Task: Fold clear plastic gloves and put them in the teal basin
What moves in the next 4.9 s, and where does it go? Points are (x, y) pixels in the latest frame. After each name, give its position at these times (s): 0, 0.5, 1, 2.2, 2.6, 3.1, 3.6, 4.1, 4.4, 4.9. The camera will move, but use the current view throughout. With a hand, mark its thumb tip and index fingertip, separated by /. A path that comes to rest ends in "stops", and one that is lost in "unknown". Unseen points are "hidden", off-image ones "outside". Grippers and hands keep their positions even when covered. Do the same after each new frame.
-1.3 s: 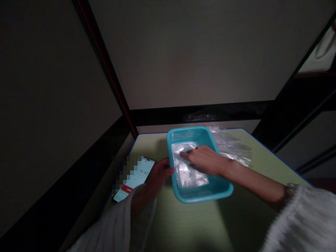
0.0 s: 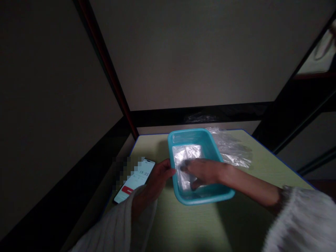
teal plastic basin: (200, 166) (199, 166) (198, 164) (169, 148) (162, 145) stops
folded clear plastic glove: (189, 167) (189, 166) (189, 168) (170, 150) (164, 146) stops
clear plastic glove: hidden hidden hidden hidden hidden (221, 148) (220, 151) (220, 168) (213, 195) (205, 187)
left hand: (179, 171)/(180, 168) (179, 170)/(179, 168) (176, 168)/(176, 168) (163, 153)/(157, 159) (160, 149)/(155, 157) (163, 156)/(160, 157) (193, 188)/(190, 186) (188, 184)/(184, 170) (192, 188)/(185, 164) (192, 180)/(190, 184)
right hand: (194, 187)/(181, 171) (188, 189)/(178, 173) (197, 168)/(190, 162) (232, 151)/(228, 151) (222, 155)/(218, 152) (228, 156)/(222, 156) (221, 154)/(216, 156) (214, 166)/(211, 168) (214, 184)/(211, 189) (215, 167)/(214, 159)

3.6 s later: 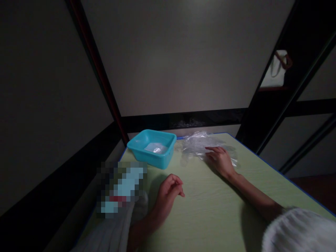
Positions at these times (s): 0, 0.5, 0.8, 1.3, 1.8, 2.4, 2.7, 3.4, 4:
clear plastic glove: (208, 152) (207, 166) (201, 190) (195, 185) (197, 183) (204, 161) (217, 160) (200, 196) (203, 192)
left hand: (184, 186)/(180, 186) (179, 186)/(175, 172) (183, 188)/(176, 165) (181, 177)/(180, 183) (181, 181)/(175, 177) (176, 175)/(169, 172) (176, 177)/(170, 173) (191, 208)/(196, 203) (197, 227)/(196, 196)
right hand: (209, 155)/(205, 157) (202, 165)/(200, 168) (202, 178)/(200, 185) (203, 165)/(202, 159) (203, 163)/(206, 153) (222, 151)/(221, 145) (209, 188)/(193, 185) (196, 193)/(188, 193) (216, 162)/(205, 155)

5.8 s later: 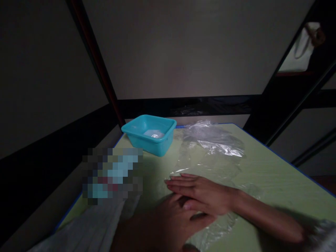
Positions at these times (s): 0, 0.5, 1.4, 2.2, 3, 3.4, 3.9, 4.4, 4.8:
left hand: outside/(218, 219) outside/(218, 217) (194, 217)/(194, 180) (191, 219)/(194, 180) (205, 249)/(216, 211) (205, 247)/(215, 210) (205, 248)/(214, 211) (204, 248)/(216, 208) (193, 202)/(188, 172)
right hand: (181, 212)/(165, 190) (180, 175)/(171, 160) (187, 207)/(182, 174) unknown

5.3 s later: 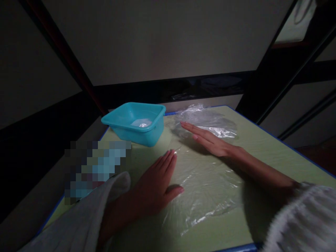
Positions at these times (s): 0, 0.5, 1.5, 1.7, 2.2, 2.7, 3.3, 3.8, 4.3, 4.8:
clear plastic glove: (196, 183) (197, 180) (200, 182) (199, 182) (199, 182) (198, 181) (190, 180) (188, 179) stops
left hand: (180, 187)/(177, 157) (192, 223)/(203, 188) (195, 226)/(204, 188) (196, 226)/(205, 189) (193, 218)/(202, 184) (189, 232)/(204, 194) outside/(208, 222) outside/(218, 224) outside/(219, 225) outside/(222, 222)
right hand: (190, 138)/(179, 125) (197, 174)/(186, 154) (268, 239)/(220, 195) (268, 231)/(256, 225) (264, 216)/(266, 233) (259, 205)/(259, 215) (214, 175)/(210, 174) (209, 170)/(201, 159) (207, 179)/(198, 160) (216, 200)/(193, 160)

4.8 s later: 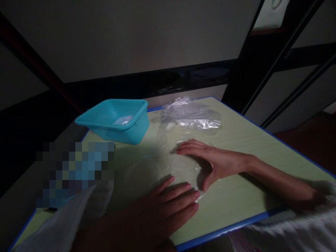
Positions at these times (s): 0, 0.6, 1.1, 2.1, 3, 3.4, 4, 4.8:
clear plastic glove: (172, 172) (176, 174) (178, 179) (177, 180) (176, 183) (177, 183) (175, 185) (180, 186)
left hand: (183, 250)/(203, 211) (187, 245)/(201, 210) (158, 165)/(159, 152) (146, 151)/(145, 149) (145, 155)/(151, 150) (145, 153)/(150, 149) (146, 153)/(150, 148) (166, 192)/(178, 188)
right hand: (199, 190)/(176, 154) (191, 153)/(182, 143) (184, 141)/(176, 141) (166, 152)/(161, 144) (165, 148)/(162, 141) (164, 151)/(159, 144) (173, 161)/(157, 148) (182, 143)/(178, 146)

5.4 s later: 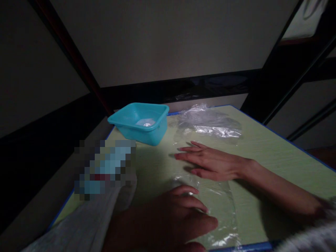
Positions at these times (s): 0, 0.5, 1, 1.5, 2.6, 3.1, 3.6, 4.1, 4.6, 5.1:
clear plastic glove: (204, 190) (200, 191) (200, 190) (202, 190) (202, 191) (199, 189) (193, 171) (193, 162) stops
left hand: (210, 246)/(223, 236) (169, 161)/(173, 151) (167, 160)/(169, 151) (181, 169)/(185, 161) (181, 166)/(185, 161) (183, 169)/(189, 169) unknown
right hand: (190, 173)/(173, 159) (205, 139)/(191, 134) (202, 137)/(192, 133) (200, 139)/(195, 138) (207, 219)/(194, 208) outside/(187, 236) (201, 165)/(192, 178) (193, 146)/(191, 154) (207, 154)/(200, 136) (203, 152)/(202, 134)

